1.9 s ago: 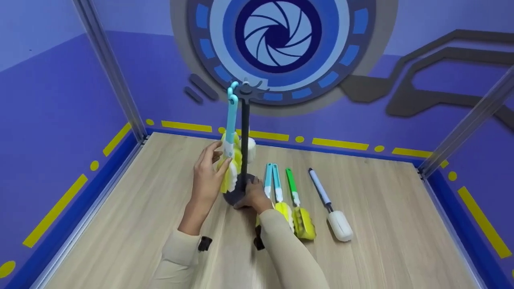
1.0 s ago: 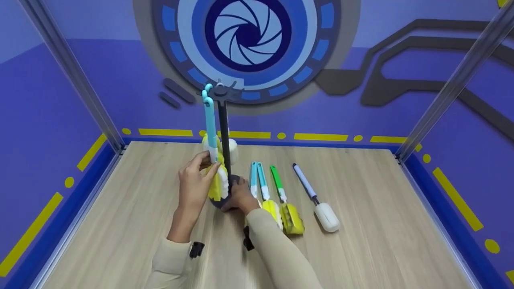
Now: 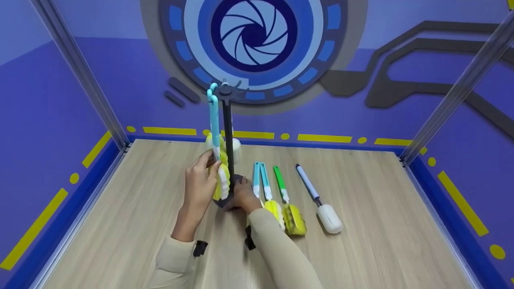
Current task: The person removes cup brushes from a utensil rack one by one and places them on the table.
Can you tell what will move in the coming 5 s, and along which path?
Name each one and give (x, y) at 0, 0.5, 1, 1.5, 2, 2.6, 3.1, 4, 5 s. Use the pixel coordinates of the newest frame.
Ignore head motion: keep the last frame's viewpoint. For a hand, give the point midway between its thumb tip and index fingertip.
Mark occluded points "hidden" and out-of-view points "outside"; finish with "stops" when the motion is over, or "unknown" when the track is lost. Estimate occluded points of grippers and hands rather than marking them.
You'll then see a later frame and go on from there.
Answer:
yellow sponge brush with light blue handle: (217, 153) (216, 153) (215, 152) (210, 152) (204, 156) (195, 165) (193, 173) (193, 180) (195, 189)
left hand: (221, 159) (220, 159) (219, 158) (215, 159) (209, 163) (201, 172) (200, 181) (199, 185) (199, 191)

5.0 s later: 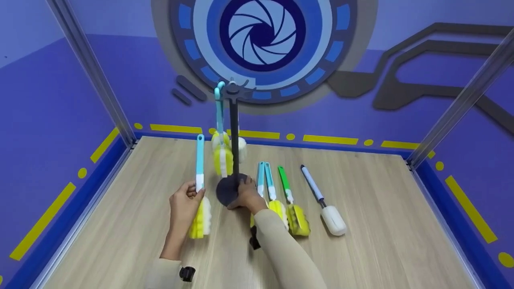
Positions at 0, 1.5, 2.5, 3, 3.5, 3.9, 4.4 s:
yellow sponge brush with light blue handle: (200, 187) (206, 197) (216, 197) (216, 196) (216, 196) (217, 196) (218, 206)
left hand: (204, 189) (211, 197) (218, 197) (218, 197) (219, 197) (217, 194) (207, 175)

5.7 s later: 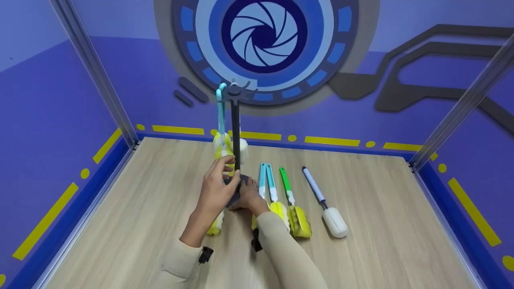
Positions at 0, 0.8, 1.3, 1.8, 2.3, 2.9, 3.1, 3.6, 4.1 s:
left hand: (240, 167) (236, 159) (231, 152) (230, 146) (228, 144) (229, 144) (230, 146) (233, 152) (230, 154)

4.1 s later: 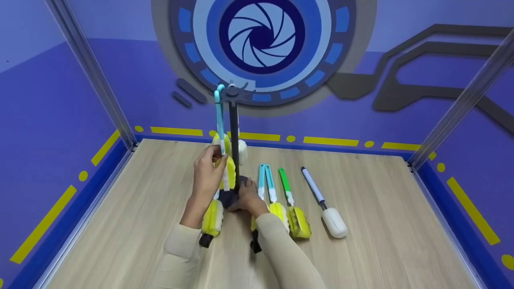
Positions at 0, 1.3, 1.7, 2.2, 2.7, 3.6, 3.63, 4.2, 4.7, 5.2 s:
yellow sponge brush with light blue handle: (222, 145) (217, 148) (214, 151) (208, 156) (207, 162) (196, 170) (195, 170) (188, 175) (186, 179) (189, 183)
left hand: (229, 156) (224, 158) (220, 161) (215, 166) (214, 172) (202, 179) (201, 179) (194, 184) (191, 187) (195, 190)

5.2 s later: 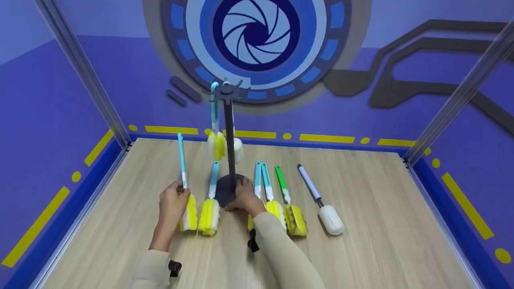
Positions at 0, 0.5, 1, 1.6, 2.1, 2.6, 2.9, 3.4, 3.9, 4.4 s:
yellow sponge brush with light blue handle: (185, 182) (188, 185) (188, 191) (187, 194) (189, 198) (186, 199) (187, 198) (193, 198) (198, 198) (198, 198)
left hand: (190, 189) (194, 191) (192, 194) (190, 198) (191, 199) (187, 199) (187, 199) (193, 198) (198, 198) (198, 196)

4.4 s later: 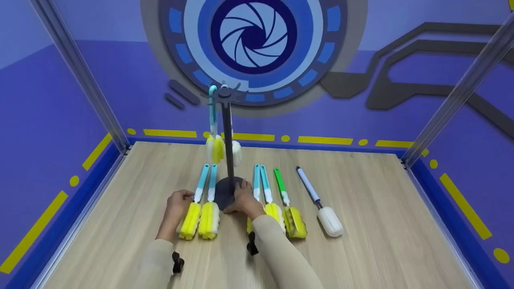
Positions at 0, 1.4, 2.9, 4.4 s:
yellow sponge brush with light blue handle: (197, 201) hidden (197, 212) (197, 212)
left hand: (197, 199) (212, 147) (223, 146) (221, 151)

